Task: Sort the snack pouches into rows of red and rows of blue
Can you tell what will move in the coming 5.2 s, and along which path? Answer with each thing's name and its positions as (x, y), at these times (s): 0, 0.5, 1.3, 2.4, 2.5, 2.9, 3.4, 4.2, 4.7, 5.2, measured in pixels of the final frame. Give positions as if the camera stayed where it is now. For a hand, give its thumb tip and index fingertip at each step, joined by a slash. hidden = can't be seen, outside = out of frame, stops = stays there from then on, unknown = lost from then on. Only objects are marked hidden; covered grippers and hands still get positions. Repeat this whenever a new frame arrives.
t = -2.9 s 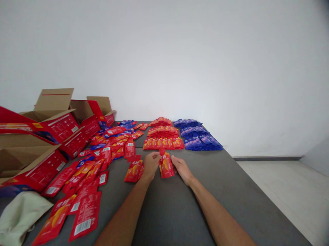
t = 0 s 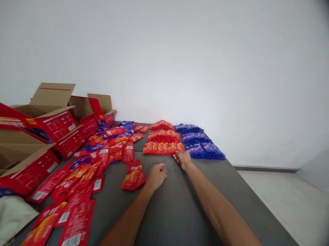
red snack pouch: (131, 178) (131, 178) (155, 176) (167, 162) (167, 163) (166, 162) (163, 165) (168, 150) (175, 147) (176, 147)
left hand: (165, 170)/(166, 164) (155, 166)/(159, 161) (156, 164)/(153, 154) (170, 171)/(167, 172) (169, 172)/(167, 172) (163, 162)/(164, 164) (158, 161)/(158, 163) (160, 163)/(160, 159) (158, 162)/(160, 159) (152, 170)/(153, 165)
right hand: (175, 152)/(175, 154) (171, 159)/(170, 166) (161, 173)/(158, 178) (172, 164)/(171, 171) (171, 165)/(170, 171) (170, 167)/(170, 173) (167, 169)/(167, 175) (170, 154)/(171, 151) (171, 149)/(172, 147) (173, 149)/(173, 148)

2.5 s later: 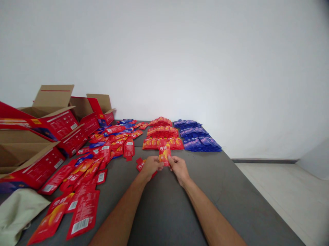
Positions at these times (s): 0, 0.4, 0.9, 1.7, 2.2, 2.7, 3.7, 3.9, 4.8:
red snack pouch: (165, 155) (164, 155) (161, 157) (165, 144) (172, 141) (174, 141) (176, 143) hidden hidden
red snack pouch: (141, 165) (141, 165) (141, 165) (141, 165) (141, 165) (143, 165) (157, 172) (159, 163) (161, 155)
left hand: (166, 163)/(165, 164) (161, 154)/(162, 157) (157, 154)/(156, 156) (158, 156)/(158, 153) (156, 156)/(158, 153) (151, 163)/(152, 158) (157, 164)/(157, 160) (158, 156)/(156, 154) (159, 153)/(159, 156)
right hand: (169, 157)/(168, 163) (168, 159)/(168, 165) (164, 161)/(165, 167) (168, 148)/(169, 145) (169, 143)/(170, 142) (171, 143)/(171, 143) (162, 166)/(161, 162) (164, 160)/(164, 159) (165, 160)/(166, 162)

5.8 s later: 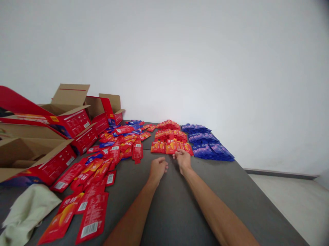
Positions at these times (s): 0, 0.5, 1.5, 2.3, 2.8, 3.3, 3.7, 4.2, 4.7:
red snack pouch: hidden hidden hidden hidden (138, 176) (165, 172) (170, 169) (167, 171) (167, 172)
red snack pouch: (90, 197) (90, 197) (90, 197) (95, 203) (132, 194) (159, 193) (161, 188) stops
red snack pouch: (62, 218) (62, 218) (62, 218) (66, 214) (109, 202) (140, 188) stops
red snack pouch: (93, 217) (93, 217) (93, 217) (99, 223) (138, 225) (165, 224) (161, 215) stops
left hand: (167, 162)/(165, 157) (166, 163)/(166, 158) (160, 164)/(161, 158) (117, 193)/(109, 179) (147, 192)/(144, 182) (173, 192)/(172, 185) (164, 162)/(164, 161) (167, 158)/(165, 161) (167, 156)/(168, 156)
right hand: (175, 152)/(177, 149) (173, 148)/(175, 147) (163, 161)/(163, 163) (137, 178)/(134, 181) (155, 177)/(151, 178) (168, 173)/(168, 169) (175, 171)/(177, 164) (171, 175)/(170, 173) (171, 176)/(169, 176)

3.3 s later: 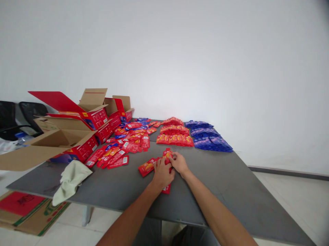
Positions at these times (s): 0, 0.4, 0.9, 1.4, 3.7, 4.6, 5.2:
red snack pouch: (168, 156) (172, 154) (169, 154) (169, 155) (177, 139) (182, 138) hidden
red snack pouch: (162, 171) (164, 167) (164, 167) (164, 167) (165, 161) (175, 150) (171, 145)
left hand: (173, 170)/(173, 165) (167, 148)/(167, 148) (169, 144)/(167, 147) (168, 142)/(169, 143) (168, 158)/(165, 155) (176, 153)/(175, 151) (173, 151)/(172, 147)
right hand: (170, 157)/(171, 155) (175, 154)/(177, 151) (171, 156)/(171, 156) (172, 158)/(171, 158) (174, 141)/(175, 140) (178, 148)/(176, 151) (174, 151)/(174, 154)

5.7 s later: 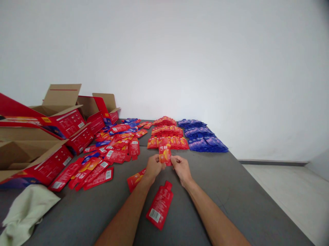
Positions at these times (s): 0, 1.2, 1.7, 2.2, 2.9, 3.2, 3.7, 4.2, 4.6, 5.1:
red snack pouch: (165, 154) (157, 145) hidden hidden (164, 142) hidden hidden hidden hidden hidden
red snack pouch: (135, 180) (135, 180) (135, 180) (135, 180) (154, 178) (158, 173) (165, 162) (166, 160) (167, 159) (162, 156)
left hand: (165, 166)/(166, 159) (155, 156)/(153, 150) (152, 157)/(152, 151) (152, 162)/(154, 156) (156, 165)/(159, 162) (161, 158)/(160, 155) (163, 157)/(163, 160) (161, 154)/(162, 161) (162, 153)/(164, 160) (156, 153)/(159, 158)
right hand: (172, 156)/(169, 159) (160, 149)/(161, 147) unknown

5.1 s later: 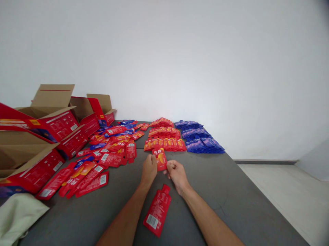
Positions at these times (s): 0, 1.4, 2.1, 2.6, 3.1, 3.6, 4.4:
red snack pouch: (160, 159) (181, 145) (181, 145) hidden hidden hidden hidden
red snack pouch: (158, 210) (158, 210) (163, 195) (166, 185) (167, 176) (166, 163) (166, 154)
left hand: (154, 155)/(156, 161) (164, 168)/(163, 172) (165, 177)/(165, 176) (164, 169)/(163, 168) (161, 160)/(159, 160) (165, 158)/(163, 164) (168, 163)/(165, 155)
right hand: (168, 163)/(166, 165) (182, 145)/(181, 147) (171, 165)/(169, 167) (167, 172)/(166, 171) (166, 167)/(167, 166) (170, 159)/(169, 164) (168, 161)/(167, 155)

